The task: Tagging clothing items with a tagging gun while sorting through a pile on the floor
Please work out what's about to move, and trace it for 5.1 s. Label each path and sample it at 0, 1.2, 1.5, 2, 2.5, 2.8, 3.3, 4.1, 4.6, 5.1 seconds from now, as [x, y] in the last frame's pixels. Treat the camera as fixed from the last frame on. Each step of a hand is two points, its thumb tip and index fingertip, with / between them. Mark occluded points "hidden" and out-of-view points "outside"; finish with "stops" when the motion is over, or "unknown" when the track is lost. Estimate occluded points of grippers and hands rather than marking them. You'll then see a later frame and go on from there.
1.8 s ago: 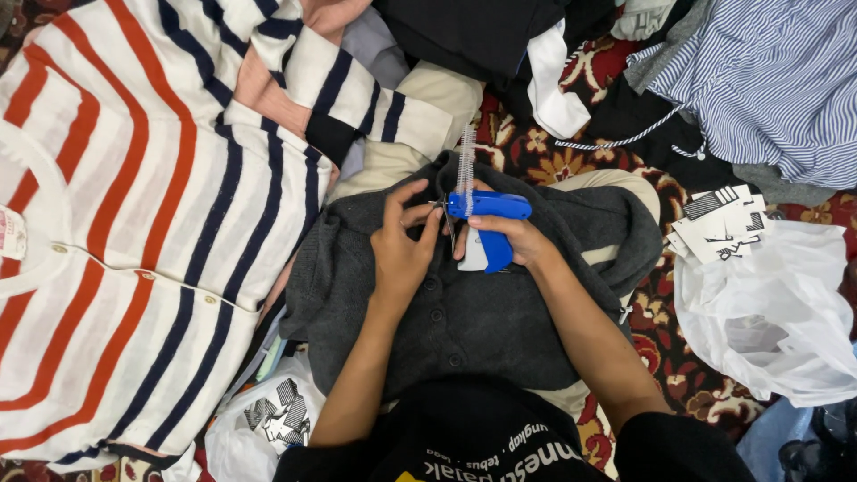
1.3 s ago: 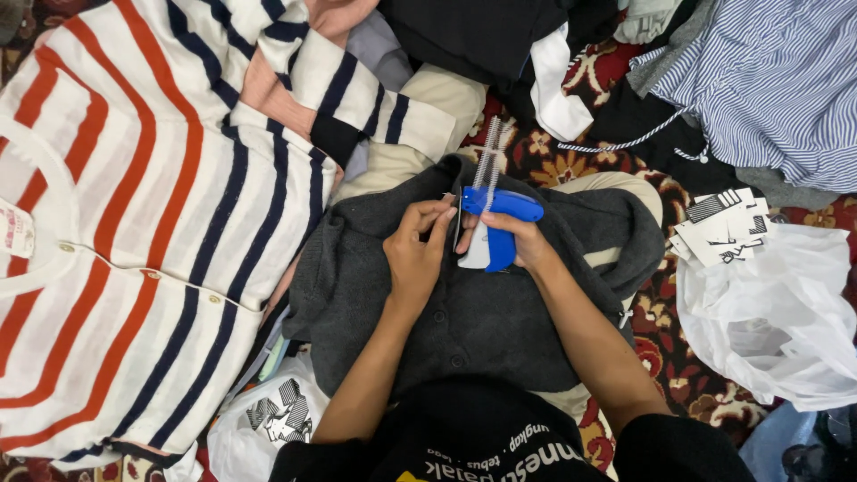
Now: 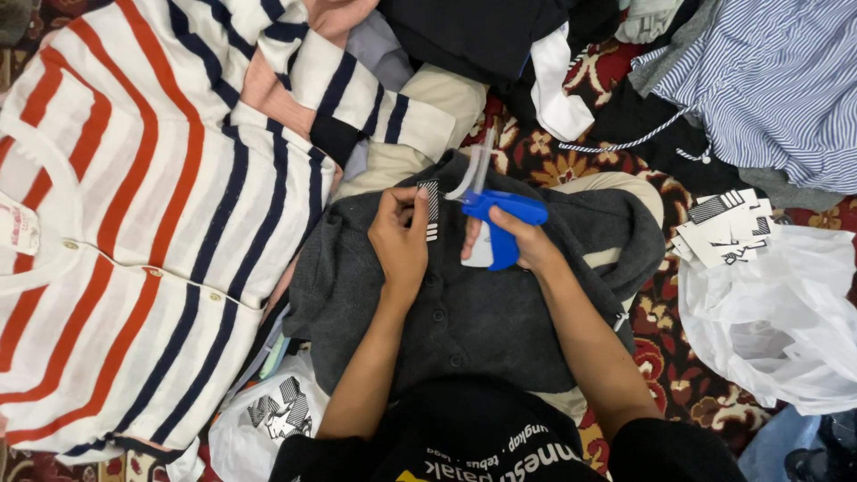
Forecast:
blue tagging gun: [502, 224] [506, 207] [505, 207] [506, 204] [582, 184] [753, 242] [661, 322] [652, 330] [652, 330] hidden
black and white paper tag: [428, 210] [451, 229] [452, 228] [452, 223] hidden hidden hidden hidden [378, 191] [21, 353]
dark grey cardigan: [466, 305] [471, 295] [471, 294] [464, 295] [474, 288] [500, 295] [502, 290] [437, 277] [411, 268] [209, 308]
left hand: [420, 193]/[419, 194] [445, 210]/[455, 174] [454, 205]/[453, 172] [436, 184]/[432, 174] [440, 189]/[435, 181] [446, 195]/[443, 188] [443, 194]/[442, 189] [327, 280]/[287, 274] [304, 283]/[289, 272] [91, 393]/[51, 400]
right hand: [492, 206]/[473, 232] [462, 223]/[479, 206] [463, 223]/[479, 206] [466, 217]/[480, 206] [560, 168]/[563, 163] [713, 219]/[747, 220] [675, 335]/[694, 326] [471, 204]/[497, 179] [488, 138]/[488, 123] [262, 93]/[252, 57]

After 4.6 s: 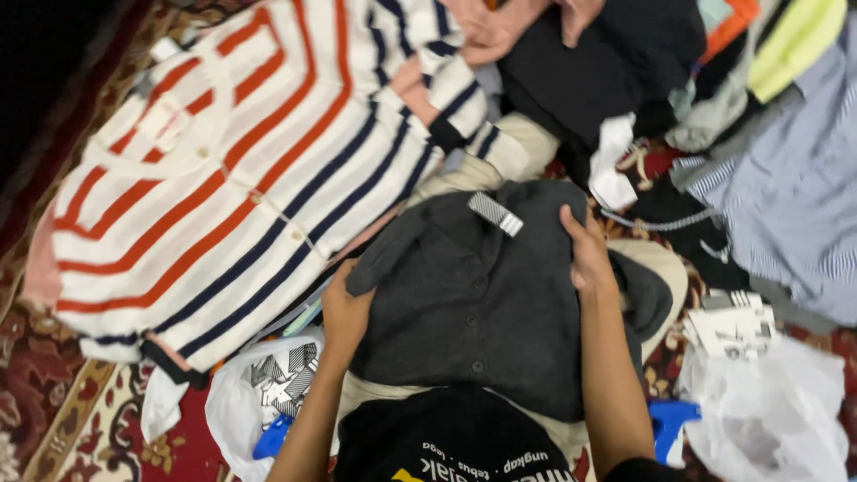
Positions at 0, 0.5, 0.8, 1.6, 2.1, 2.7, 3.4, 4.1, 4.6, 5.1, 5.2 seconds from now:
black and white paper tag: [495, 213] [301, 203] [182, 192] [162, 75] [18, 56] stops
dark grey cardigan: [479, 297] [340, 257] [287, 248] [292, 169] [288, 175] [283, 177] [287, 173] [276, 174] [277, 178] [265, 183] [262, 186]
left hand: [380, 282]/[371, 268] [170, 315]/[143, 305] [96, 320]/[81, 308] [92, 201]/[83, 224] [211, 147]/[205, 149] [201, 138]/[152, 125] [209, 60]/[197, 79] [145, 132]/[133, 120] [150, 113]/[105, 98] [273, 250]/[234, 231] [264, 279]/[229, 260]
right hand: [567, 210]/[567, 200] [437, 113]/[439, 87] [332, 71]/[338, 62] outside [267, 38]/[258, 24] [270, 49]/[260, 18] [285, 59]/[288, 9] [282, 55]/[285, 8] [283, 61]/[286, 12] [319, 147]/[298, 109] [348, 166]/[332, 128]

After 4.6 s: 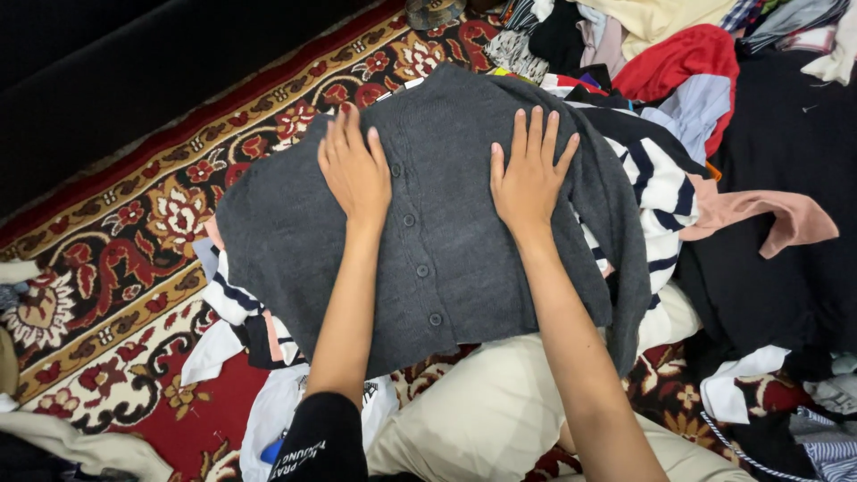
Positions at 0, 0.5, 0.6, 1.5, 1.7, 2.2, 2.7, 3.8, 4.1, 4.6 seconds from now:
dark grey cardigan: [428, 225] [420, 225] [415, 226] [409, 205] [408, 209] [427, 208] [417, 219] [399, 231] [410, 230] [402, 229]
left hand: [375, 130]/[355, 106] [388, 279]/[370, 247] [365, 298]/[351, 267] [368, 340]/[354, 324] [335, 329]/[356, 309] [359, 281]/[325, 266] [115, 344]/[112, 328] [266, 328]/[228, 321] [265, 322]/[214, 313] [495, 231]/[476, 185]
right hand: [494, 145]/[520, 114] [480, 223]/[484, 186] [493, 250]/[500, 214] [353, 362]/[340, 309] [389, 320]/[358, 290] [437, 261]/[418, 250] [414, 277]/[394, 250] [485, 251]/[497, 219] [503, 266]/[508, 238] [507, 270]/[512, 262]

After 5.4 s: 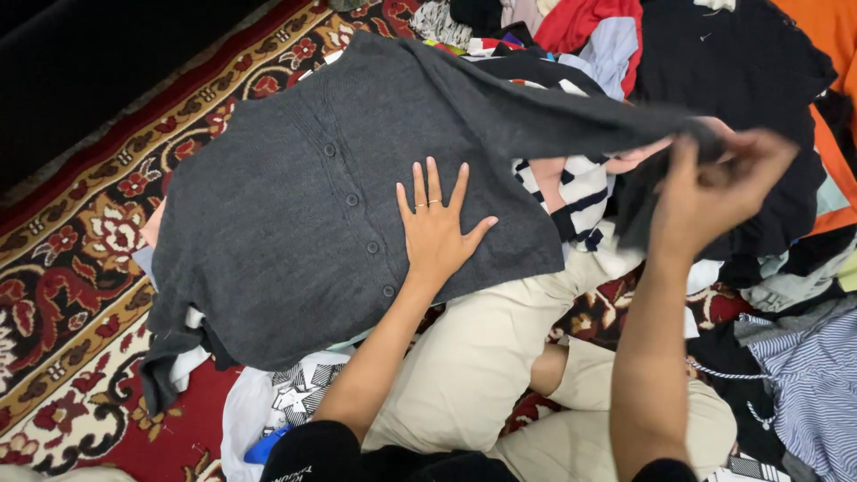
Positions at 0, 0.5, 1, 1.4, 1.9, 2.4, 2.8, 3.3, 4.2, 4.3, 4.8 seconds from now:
left hand: [496, 217]/[462, 166] [495, 217]/[465, 167] [493, 216]/[466, 167] [495, 216]/[469, 166] [496, 218]/[469, 169] [493, 220]/[471, 173] [482, 222]/[466, 195] [489, 332]/[489, 296] [395, 193]/[373, 159] [413, 176]/[395, 135] [381, 54]/[352, 55]
right hand: [684, 140]/[735, 141] [536, 97]/[556, 67] [556, 42]/[567, 50] [487, 59]/[499, 51] [484, 53]/[497, 45] [497, 52]/[487, 41] [415, 147]/[404, 116] [416, 131]/[407, 101] [444, 233]/[456, 191] [445, 231]/[455, 192] [452, 170]/[455, 163]

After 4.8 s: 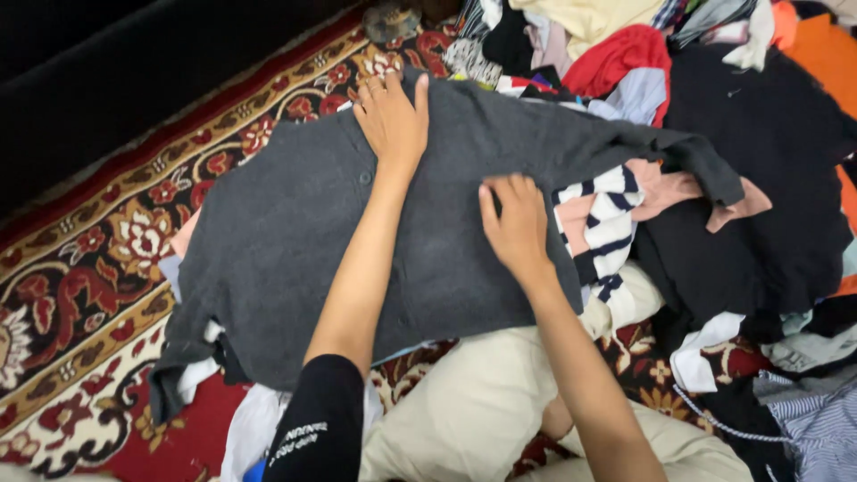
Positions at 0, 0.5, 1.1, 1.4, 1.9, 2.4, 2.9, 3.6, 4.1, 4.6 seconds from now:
dark grey cardigan: [382, 228] [395, 243] [398, 243] [399, 257] [394, 263] [400, 252] [396, 222] [399, 219] [394, 211] [402, 215]
left hand: [423, 79]/[395, 79] [428, 86]/[406, 99] [396, 77]/[395, 34] [415, 105]/[413, 89] [468, 163]/[456, 127] [478, 222]/[465, 184] [473, 260]/[466, 221] [376, 279]/[331, 246] [395, 284]/[367, 250] [391, 284]/[368, 249]
right hand: [483, 192]/[487, 187] [488, 79]/[492, 89] [500, 68]/[518, 70] [496, 99]/[521, 97] [468, 124]/[468, 123] [462, 153]/[450, 136] [479, 253]/[478, 219] [486, 279]/[490, 245] [370, 282]/[354, 248] [361, 249]/[346, 217]

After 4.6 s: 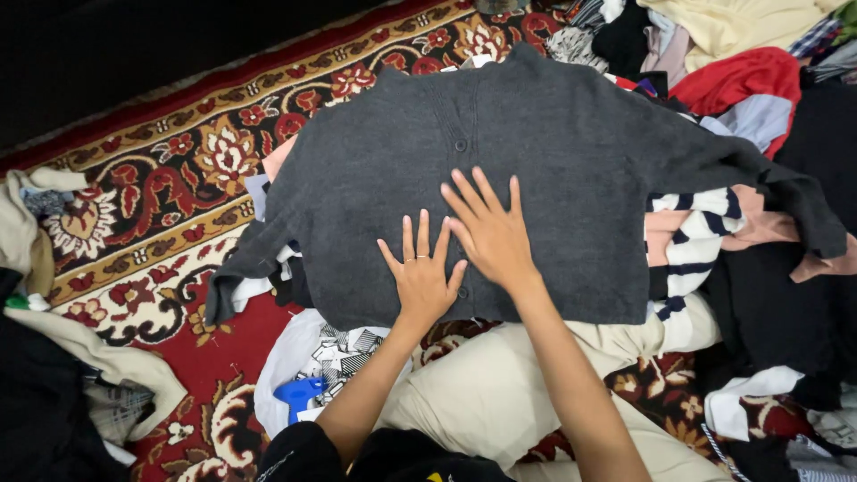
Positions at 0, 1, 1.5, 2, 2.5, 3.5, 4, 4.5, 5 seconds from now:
blue and white striped blouse: [826, 466] [826, 466] [826, 466] [826, 466] outside outside [700, 465] [784, 478] outside
left hand: [465, 261]/[450, 223] [581, 308]/[596, 269] [625, 381]/[652, 355] outside outside [786, 474]/outside [726, 393]/[750, 419] [691, 323]/[688, 322] [667, 374]/[705, 399]
right hand: [449, 222]/[441, 188] [602, 346]/[634, 323] [629, 408]/[629, 418] outside outside outside outside outside outside

